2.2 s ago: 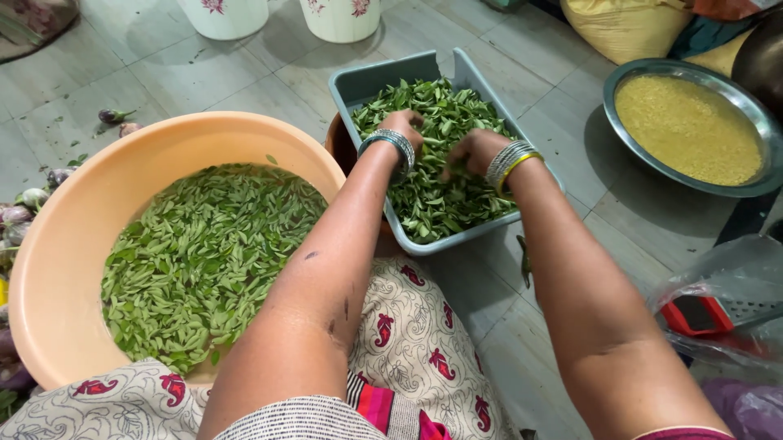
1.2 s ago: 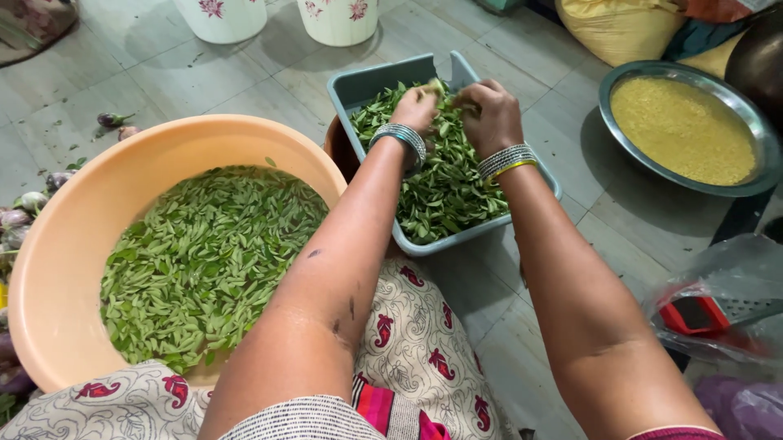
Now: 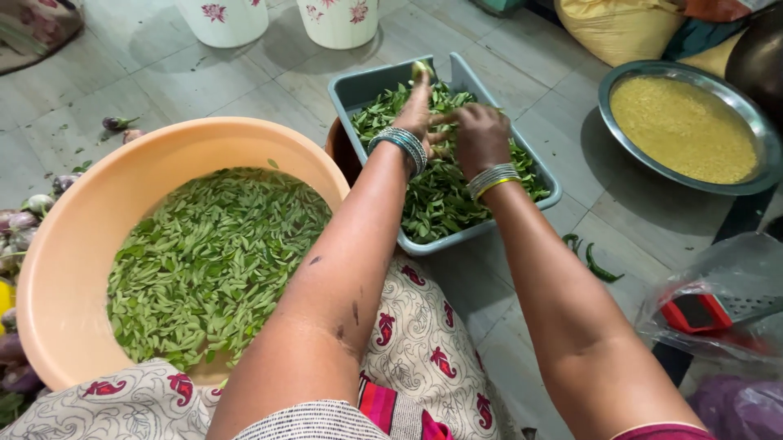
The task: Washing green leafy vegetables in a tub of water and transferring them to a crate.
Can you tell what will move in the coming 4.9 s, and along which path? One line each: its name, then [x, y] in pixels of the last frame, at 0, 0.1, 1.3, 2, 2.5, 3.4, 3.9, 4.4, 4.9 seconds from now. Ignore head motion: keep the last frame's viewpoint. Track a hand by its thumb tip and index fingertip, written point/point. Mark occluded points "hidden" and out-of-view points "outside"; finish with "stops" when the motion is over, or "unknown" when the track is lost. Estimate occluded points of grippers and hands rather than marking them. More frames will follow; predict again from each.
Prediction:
handful of green leaves: hidden hidden hidden hidden hidden hidden hidden [245, 221] [245, 240]
left hand: [420, 65]/[429, 87] [438, 93]/[429, 92] [438, 123]/[432, 102] [433, 121]/[441, 115] [393, 66]/[430, 105] [253, 241]/[221, 217] [260, 260]/[259, 241] [240, 231]/[235, 214] [245, 249]/[236, 232]
right hand: [444, 140]/[444, 124] [477, 120]/[465, 117] [523, 65]/[444, 101] [463, 94]/[446, 104] [459, 139]/[446, 128] [286, 248]/[269, 210] [287, 255]/[265, 228] [241, 235]/[241, 212] [252, 244]/[240, 225]

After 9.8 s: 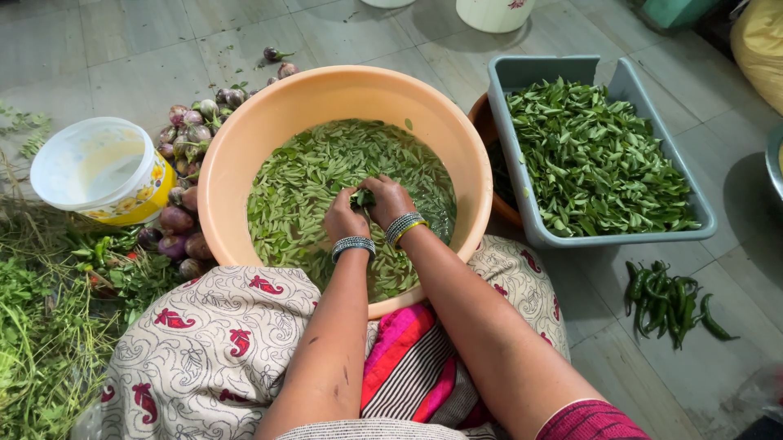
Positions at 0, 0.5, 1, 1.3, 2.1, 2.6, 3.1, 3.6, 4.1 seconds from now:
handful of green leaves: [362, 198] [361, 199] [363, 198] [363, 197] [363, 193] [467, 103] [631, 110] [624, 113] [605, 120]
left hand: [353, 208]/[352, 189] [355, 208]/[352, 190] [355, 207]/[352, 189] [355, 207]/[352, 188] [350, 203]/[352, 183] [448, 114]/[457, 88] [613, 121]/[603, 91] [609, 124]/[603, 112] [588, 82]/[580, 103]
right hand: [367, 206]/[362, 186] [367, 206]/[362, 186] [366, 204]/[362, 186] [367, 206]/[363, 186] [366, 200]/[364, 179] [466, 115]/[475, 87] [629, 124]/[655, 90] [622, 127]/[636, 106] [601, 128]/[618, 102]

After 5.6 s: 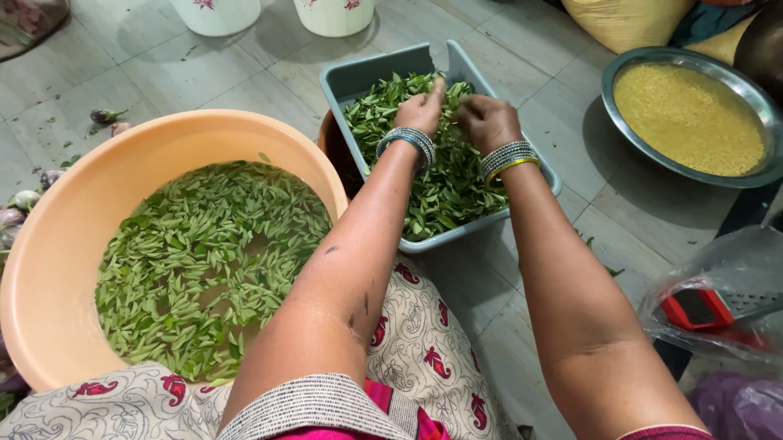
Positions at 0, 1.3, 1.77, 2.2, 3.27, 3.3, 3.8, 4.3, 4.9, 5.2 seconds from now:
left hand: [450, 85]/[437, 99] [351, 62]/[378, 90] [248, 216]/[231, 207] [245, 277]/[178, 230] [237, 243]/[231, 219] [237, 243]/[230, 220] [238, 252]/[228, 228] stops
right hand: [454, 112]/[454, 105] [436, 110]/[431, 90] [273, 234]/[258, 206] [279, 265]/[257, 206] [244, 235]/[240, 213] [246, 236]/[240, 213] [256, 246]/[241, 223] stops

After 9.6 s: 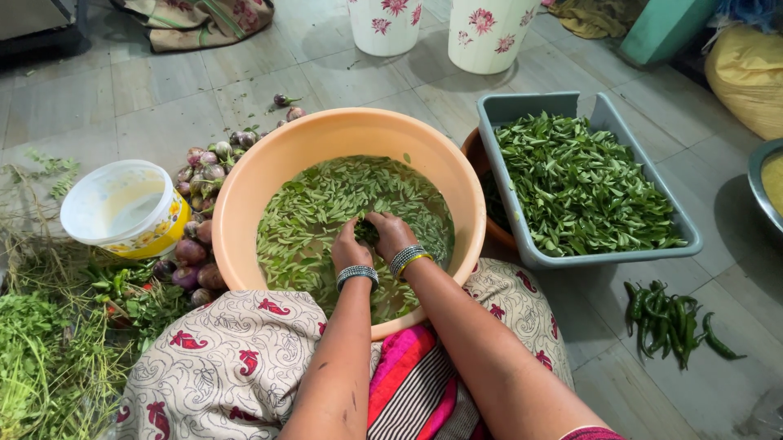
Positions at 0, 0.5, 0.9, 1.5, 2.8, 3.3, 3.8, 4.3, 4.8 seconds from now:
handful of green leaves: [366, 232] [366, 230] [366, 230] [368, 227] [450, 146] [585, 132] [587, 138] [567, 140] hidden
left hand: [358, 239]/[353, 217] [358, 238]/[354, 218] [358, 238]/[354, 217] [359, 234]/[356, 213] [432, 155]/[438, 131] [575, 147]/[578, 124] [586, 152]/[583, 125] [538, 89]/[559, 123] [526, 92]/[548, 127]
right hand: [375, 240]/[366, 215] [375, 239]/[366, 215] [374, 237]/[366, 214] [376, 232]/[368, 211] [448, 153]/[456, 132] [601, 140]/[598, 122] [577, 144]/[592, 130] [564, 145]/[576, 131] [574, 143]/[578, 132]

